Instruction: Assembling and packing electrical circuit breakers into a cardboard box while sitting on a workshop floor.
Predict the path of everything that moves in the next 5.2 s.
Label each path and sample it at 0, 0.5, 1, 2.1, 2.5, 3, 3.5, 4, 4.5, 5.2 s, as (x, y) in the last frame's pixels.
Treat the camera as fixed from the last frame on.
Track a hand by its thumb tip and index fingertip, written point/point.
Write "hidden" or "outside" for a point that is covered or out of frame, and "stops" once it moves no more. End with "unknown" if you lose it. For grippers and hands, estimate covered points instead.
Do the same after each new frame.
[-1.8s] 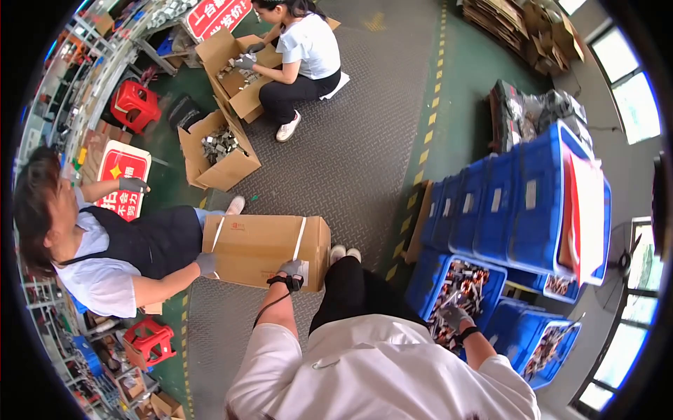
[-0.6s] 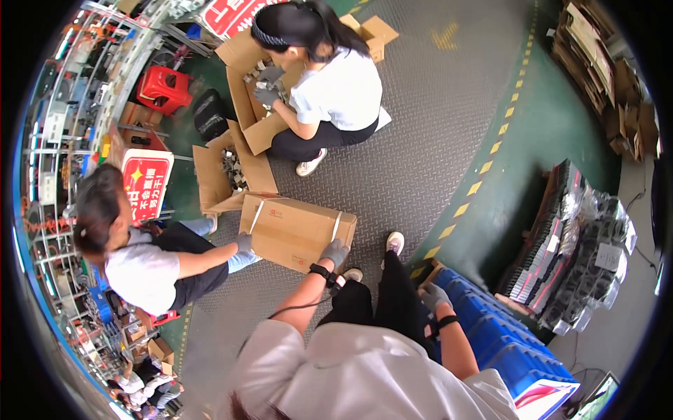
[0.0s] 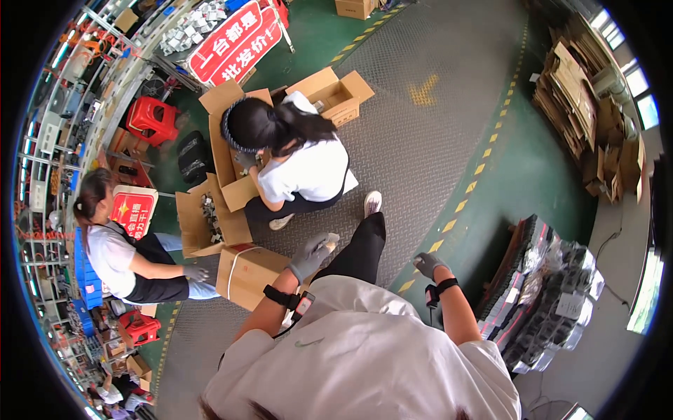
left hand: (330, 248)/(335, 241) (372, 86)/(378, 81) (367, 6)/(367, 10) (291, 8)/(292, 14) (272, 1)/(274, 6) outside/(288, 5) (300, 11)/(301, 16) (298, 27)/(300, 32) (295, 48)/(291, 51) (271, 94)/(268, 97)
right hand: (416, 262)/(418, 258) (453, 174)/(455, 177) (447, 52)/(447, 55) (332, 12)/(332, 15) (275, 18)/(276, 21) (267, 26)/(268, 29) (270, 13)/(271, 14) (267, 15)/(266, 20) (260, 20)/(259, 22) (245, 124)/(244, 130)

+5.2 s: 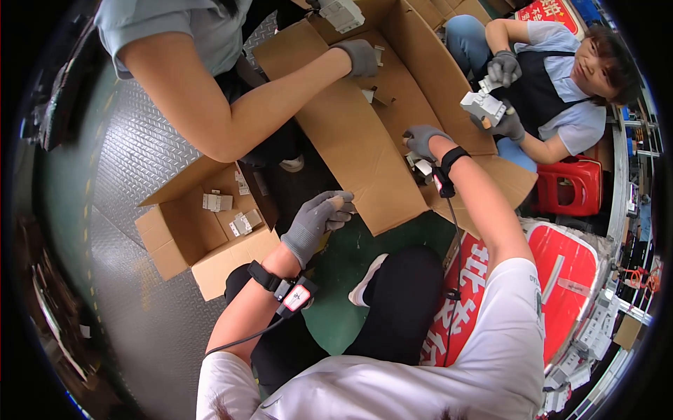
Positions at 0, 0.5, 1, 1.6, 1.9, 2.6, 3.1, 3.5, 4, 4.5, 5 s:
white circuit breaker: hidden hidden hidden (390, 132) (369, 164) (356, 182) (361, 182) (353, 190) (363, 160) (349, 154) (348, 159)
grey metal bracket: hidden hidden hidden hidden hidden hidden (434, 124) (390, 174) (411, 159) (404, 152) (387, 170)
left hand: (339, 199)/(350, 196) (370, 196)/(376, 194) (384, 175)/(393, 170) (352, 146)/(373, 130) (349, 148)/(365, 137) (321, 147)/(372, 135) (342, 141)/(372, 140) (348, 151)/(375, 155) (338, 132)/(382, 142) (324, 151)/(350, 132) (349, 163)/(348, 130)
right hand: (408, 143)/(409, 137) (390, 139)/(394, 133) (408, 134)/(412, 125) (410, 160)/(420, 150) (421, 117)/(432, 108) (424, 174)/(428, 168) (434, 136)/(430, 123) (383, 207)/(376, 154) (400, 182)/(398, 143) (398, 164)/(393, 142) (399, 158)/(386, 156)

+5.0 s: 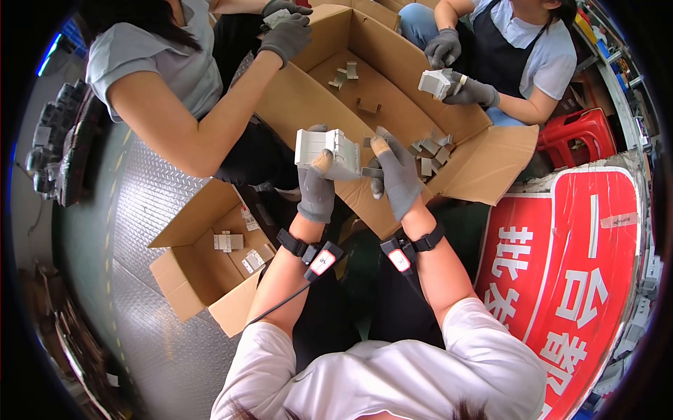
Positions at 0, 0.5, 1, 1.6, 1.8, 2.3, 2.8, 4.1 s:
grey metal bracket: (372, 157) (353, 156) (360, 158) (359, 162) (358, 163) (355, 163) (352, 167) (357, 172)
left hand: (327, 155)/(323, 128) (321, 147)/(323, 124) (315, 144)/(328, 129) (325, 142)/(339, 132) (324, 144)/(336, 131) (324, 144)/(331, 129) (328, 147)/(333, 131) (325, 150)/(337, 136)
right hand: (378, 139)/(369, 146) (342, 171)/(359, 135) (343, 176)/(361, 144) (347, 176)/(363, 159) (345, 179)/(366, 161) (342, 180)/(362, 156) (341, 178)/(359, 155) (337, 184)/(363, 162)

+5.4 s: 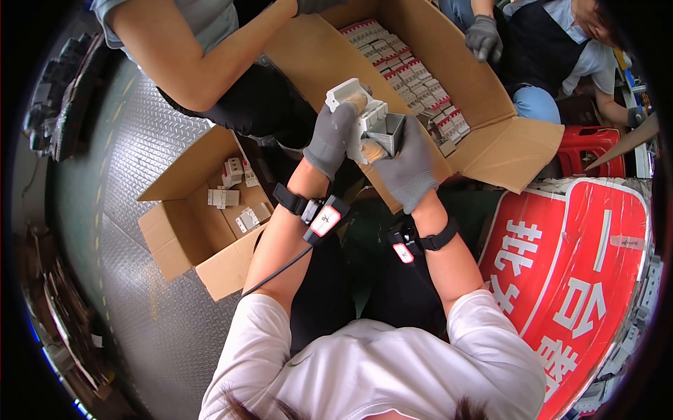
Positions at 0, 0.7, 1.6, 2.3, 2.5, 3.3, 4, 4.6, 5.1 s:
white circuit breaker: (356, 111) (360, 130) (360, 121) (361, 110) (362, 111) (365, 118) (360, 121) (359, 122) (366, 121)
grey metal bracket: (386, 134) (390, 127) (385, 132) (379, 133) (388, 137) (389, 141) (407, 126) (428, 120) (404, 131)
left hand: (349, 98)/(361, 91) (345, 85)/(370, 107) (349, 84)/(366, 83) (361, 98)/(363, 75) (361, 102)/(361, 73) (366, 116)/(360, 89) (342, 90)/(357, 84) (325, 86)/(357, 79) (340, 88)/(362, 79)
right hand: (361, 145)/(385, 126) (404, 138)/(387, 112) (367, 150)/(398, 99) (369, 151)/(404, 93) (361, 149)/(413, 92) (364, 158)/(391, 103) (382, 139)/(411, 95) (409, 136)/(424, 97) (380, 146)/(396, 106)

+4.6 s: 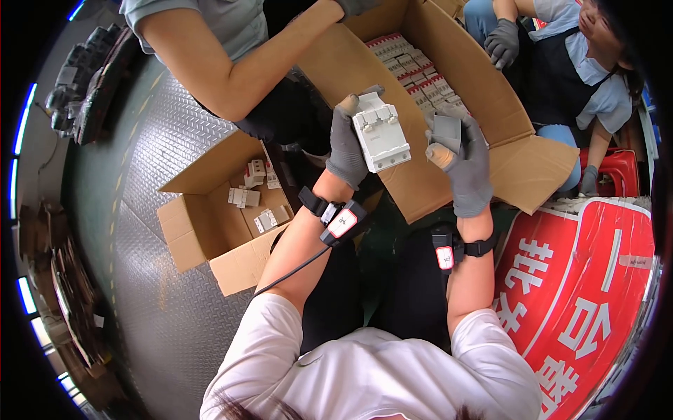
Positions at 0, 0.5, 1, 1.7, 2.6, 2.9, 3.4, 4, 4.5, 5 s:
white circuit breaker: (381, 132) (387, 132) (387, 133) (381, 133) (375, 130) (370, 135) (365, 137) (365, 130) (364, 118) (371, 120)
grey metal bracket: (446, 133) (422, 142) (416, 150) (404, 145) (414, 127) (450, 110) hidden hidden hidden hidden
left hand: (350, 95)/(380, 91) (364, 98)/(386, 91) (378, 113)/(389, 96) (365, 99)/(385, 97) (353, 94)/(371, 97) (349, 95)/(382, 103) (344, 100)/(366, 101) (340, 95)/(363, 96) (349, 100)/(363, 89) (364, 114)/(370, 95)
right hand: (426, 148)/(443, 111) (399, 155)/(416, 119) (389, 165)/(411, 135) (384, 163)/(407, 128) (419, 129)/(416, 127) (441, 110)/(453, 116) (454, 150)/(464, 145) (469, 144)/(480, 138) (394, 147)/(410, 102) (382, 153)/(410, 99)

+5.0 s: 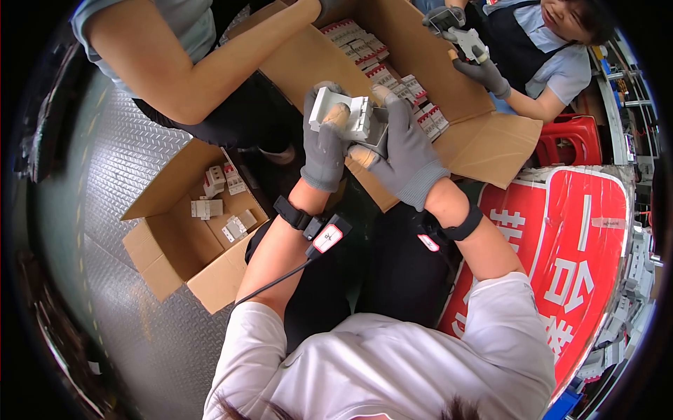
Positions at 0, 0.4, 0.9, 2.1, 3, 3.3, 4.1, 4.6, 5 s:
white circuit breaker: (342, 115) (342, 120) (358, 123) (367, 134) (411, 143) (405, 154) (384, 152) (194, 246) (201, 212)
grey metal bracket: (373, 130) (375, 134) (379, 144) (372, 132) (417, 138) (409, 150) (382, 147) hidden hidden
left hand: (335, 110)/(337, 89) (334, 117)/(340, 96) (349, 114)/(359, 95) (328, 94)/(364, 96) (393, 154)/(394, 107) (381, 165)/(394, 112) (391, 163)/(388, 118) (191, 233)/(191, 228) (209, 217)/(198, 213)
right hand: (356, 149)/(381, 91) (360, 154)/(377, 95) (358, 158)/(392, 106) (397, 179)/(416, 106) (424, 187)/(433, 111) (399, 206)/(431, 119) (387, 187)/(407, 118) (398, 141)/(400, 124) (401, 118)/(403, 100)

